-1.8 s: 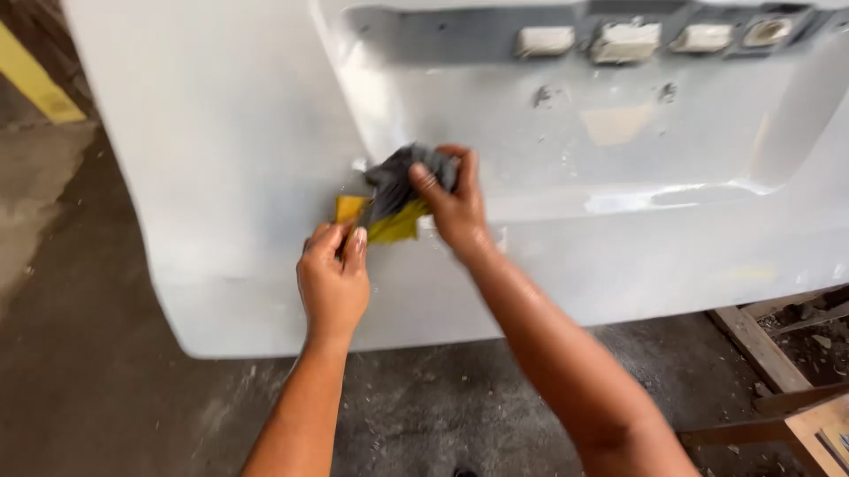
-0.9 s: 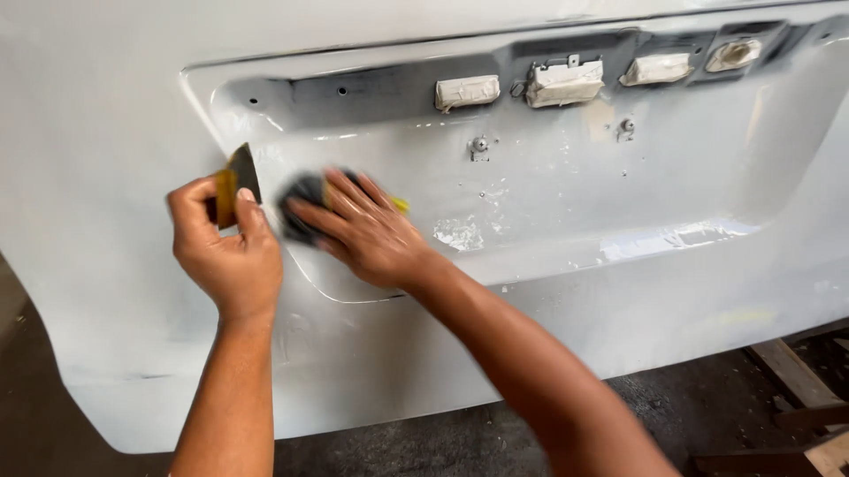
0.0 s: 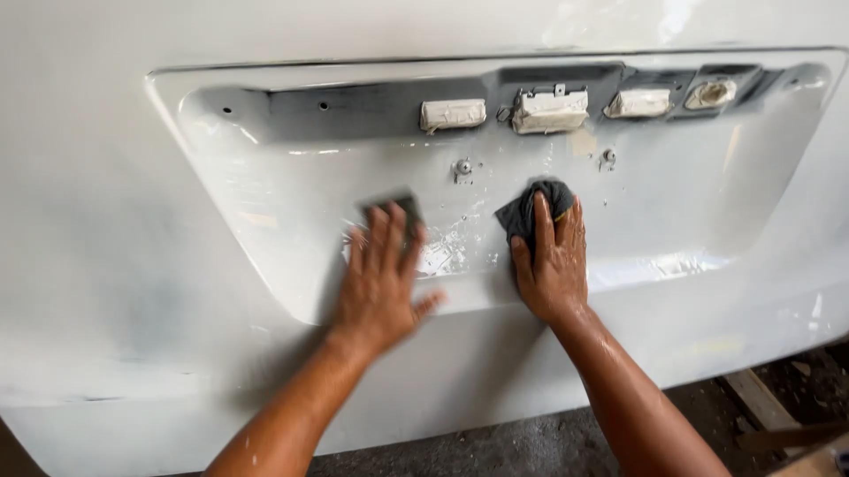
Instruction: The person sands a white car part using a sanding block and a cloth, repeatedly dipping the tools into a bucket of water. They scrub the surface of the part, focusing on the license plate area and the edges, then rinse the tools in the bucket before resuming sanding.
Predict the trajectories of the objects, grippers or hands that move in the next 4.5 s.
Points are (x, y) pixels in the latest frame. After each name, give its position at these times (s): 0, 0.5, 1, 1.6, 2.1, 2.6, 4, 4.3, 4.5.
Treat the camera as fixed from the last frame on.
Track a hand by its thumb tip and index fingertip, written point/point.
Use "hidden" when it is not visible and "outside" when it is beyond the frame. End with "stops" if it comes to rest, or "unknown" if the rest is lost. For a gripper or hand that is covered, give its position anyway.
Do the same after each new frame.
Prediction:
grey and yellow cloth: (535, 212) (524, 213) (410, 189) (522, 194) (532, 198) (530, 197) (678, 193) stops
small dark sandpaper block: (393, 215) (365, 178) (271, 182) (336, 235) (334, 152) (435, 219) (589, 236) (597, 199) (521, 153)
left hand: (437, 285)/(407, 222) (429, 234)/(387, 178) (364, 248)/(311, 191) (373, 313)/(354, 239) (407, 196)/(353, 145) (474, 307)/(455, 237) (638, 302)/(599, 242) (641, 266)/(597, 209) (592, 188)/(533, 152)
right hand: (517, 240)/(542, 194) (510, 246)/(530, 194) (411, 212)/(404, 177) (498, 218)/(499, 185) (510, 214)/(544, 178) (509, 224)/(535, 182) (664, 212)/(686, 174) stops

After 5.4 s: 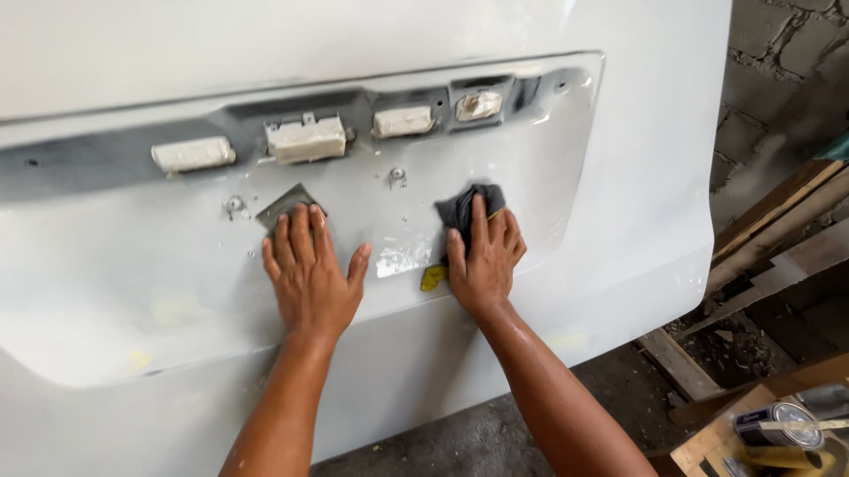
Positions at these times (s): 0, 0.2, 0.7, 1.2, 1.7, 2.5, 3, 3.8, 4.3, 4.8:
grey and yellow cloth: (467, 215) (466, 221) (474, 239) (463, 231) (353, 211) (530, 211) (549, 214) (589, 193) (499, 237) (420, 233)
small dark sandpaper block: (291, 211) (360, 258) (296, 278) (341, 318) (228, 362) (347, 274) (489, 187) (500, 221) (534, 217) (507, 217)
left hand: (367, 245)/(314, 208) (410, 320)/(378, 261) (378, 291)/(310, 274) (427, 358)/(358, 318) (326, 379)/(253, 356) (427, 302)/(358, 275) (540, 236)/(508, 197) (545, 258)/(496, 220) (523, 259)/(514, 252) (445, 249)/(430, 238)
right hand: (453, 237)/(477, 202) (457, 244)/(477, 203) (483, 262)/(476, 222) (452, 265)/(467, 217) (354, 232)/(353, 192) (520, 229)/(532, 196) (549, 237)/(546, 208) (584, 208)/(590, 179) (524, 233)/(510, 220) (501, 270)/(493, 227)

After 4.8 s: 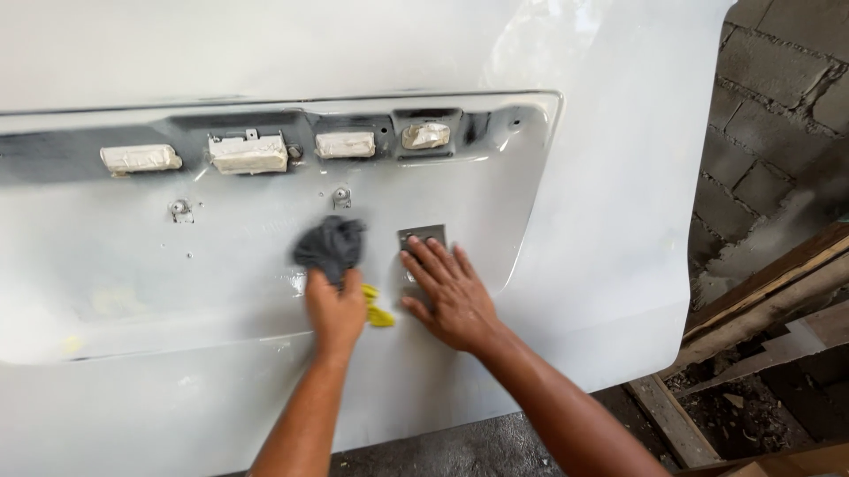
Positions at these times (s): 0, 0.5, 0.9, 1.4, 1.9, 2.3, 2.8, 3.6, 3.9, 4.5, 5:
grey and yellow cloth: (332, 249) (328, 229) (329, 234) (340, 243) (329, 236) (325, 235) (319, 232) (378, 242) (493, 221) (572, 199) (573, 204)
small dark sandpaper block: (422, 242) (464, 181) (454, 174) (497, 179) (484, 203) (483, 201) (417, 201) (526, 173) (567, 218) (677, 73) (679, 47)
left hand: (356, 268)/(343, 255) (357, 249)/(315, 211) (356, 257)/(324, 214) (351, 266)/(336, 220) (339, 263)/(324, 217) (335, 262)/(320, 217) (334, 258)/(308, 214) (392, 267)/(372, 223) (503, 248)/(493, 205) (577, 223)/(567, 181) (578, 229)/(566, 187)
right hand: (409, 296)/(407, 251) (440, 236)/(451, 188) (432, 235)/(439, 184) (447, 252)/(462, 203) (444, 261)/(467, 209) (432, 255)/(467, 203) (369, 258)/(393, 206) (511, 233)/(516, 182) (573, 271)/(572, 216) (639, 127)/(650, 83) (629, 116)/(645, 68)

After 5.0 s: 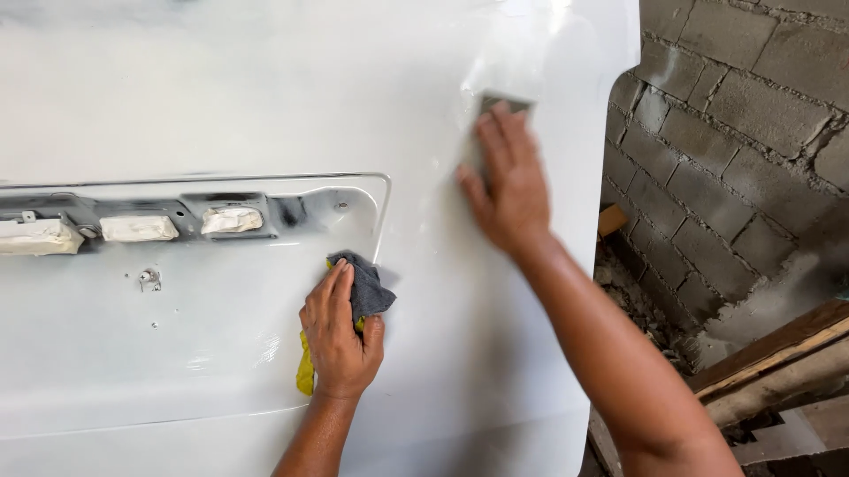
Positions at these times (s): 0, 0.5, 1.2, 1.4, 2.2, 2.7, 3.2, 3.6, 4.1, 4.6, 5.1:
grey and yellow cloth: (359, 286) (354, 284) (332, 68) (482, 139) (201, 99) (203, 100) (198, 49) (214, 44) (215, 45) (226, 46) (379, 103)
small dark sandpaper block: (505, 110) (389, 145) (458, 138) (554, 134) (431, 74) (316, 65) (320, 57) (280, 62) (449, 49) (558, 68) (574, 131)
left hand: (370, 314)/(345, 267) (368, 311)/(341, 262) (344, 96)/(312, 28) (477, 161)/(484, 118) (221, 132)/(181, 65) (216, 136)/(177, 70) (223, 93)/(174, 15) (233, 81)/(181, 4) (242, 86)/(189, 9) (245, 85)/(192, 9) (392, 136)/(368, 65)
right hand: (452, 187)/(463, 134) (382, 228)/(373, 167) (431, 201)/(459, 143) (503, 174)/(540, 129) (378, 139)/(408, 80) (301, 149)/(318, 61) (320, 152)/(308, 67) (293, 154)/(285, 57) (425, 146)/(433, 67) (491, 136)/(523, 70) (534, 176)/(562, 123)

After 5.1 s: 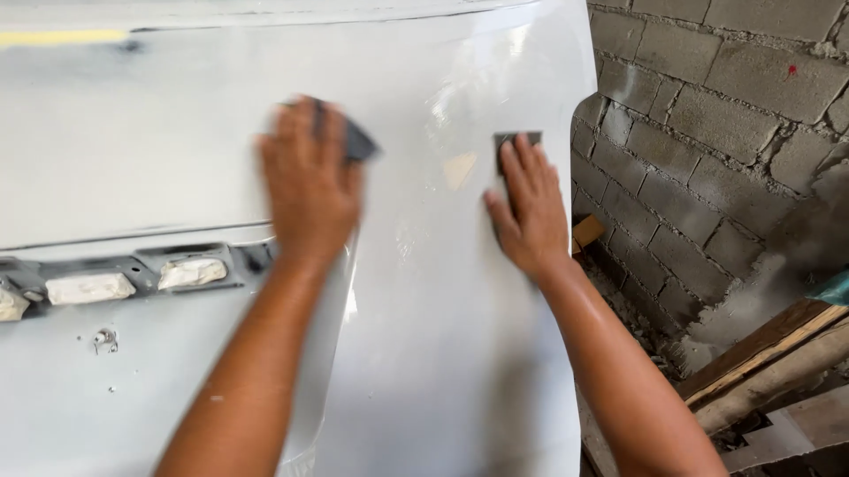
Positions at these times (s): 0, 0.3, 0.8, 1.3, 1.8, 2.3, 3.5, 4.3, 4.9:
grey and yellow cloth: (342, 136) (449, 376) (484, 412) (303, 412) (399, 394) (562, 280) (289, 391) (168, 438) outside
small dark sandpaper block: (517, 148) (520, 185) (538, 183) (463, 313) (525, 303) (596, 381) (502, 323) (317, 401) (71, 459)
left hand: (357, 165)/(330, 105) (433, 380)/(464, 348) (471, 423)/(501, 395) (305, 436)/(290, 397) (399, 422)/(403, 377) (572, 314)/(582, 270) (309, 406)/(278, 380) (187, 448)/(165, 427) outside
right hand: (488, 190)/(508, 142) (494, 231)/(510, 183) (505, 228)/(526, 178) (465, 371)/(461, 319) (500, 357)/(514, 305) (570, 407)/(589, 371) (457, 370)/(495, 321) outside/(305, 414) outside/(56, 469)

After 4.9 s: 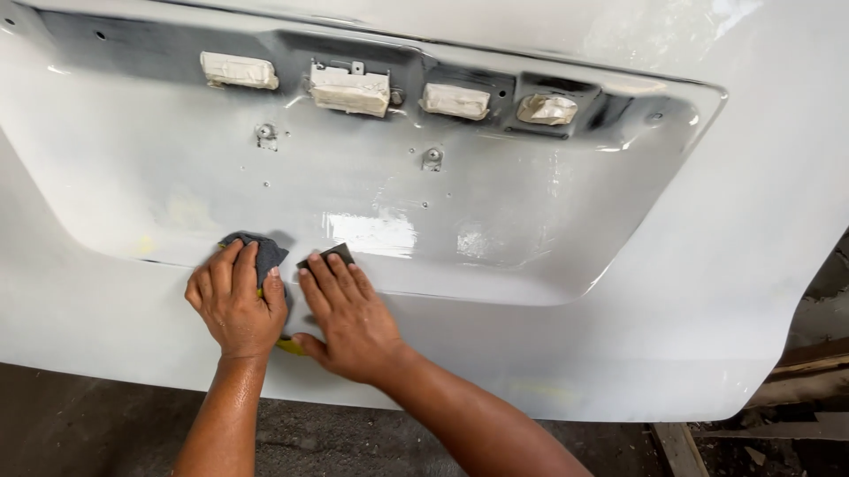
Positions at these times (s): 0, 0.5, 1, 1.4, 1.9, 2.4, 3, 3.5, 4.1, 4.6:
grey and yellow cloth: (257, 256) (465, 279) (388, 301) (355, 341) outside outside outside outside outside outside
small dark sandpaper block: (326, 261) (559, 290) (555, 305) (451, 348) (236, 461) outside outside outside hidden hidden
left hand: (270, 267)/(252, 245) (485, 310)/(481, 268) (388, 320)/(400, 295) (371, 358)/(359, 329) outside outside outside outside outside outside
right hand: (306, 330)/(314, 265) (559, 306)/(554, 289) (556, 324)/(551, 308) (456, 367)/(447, 352) (249, 452)/(240, 444) outside outside outside (60, 457)/(74, 443) outside

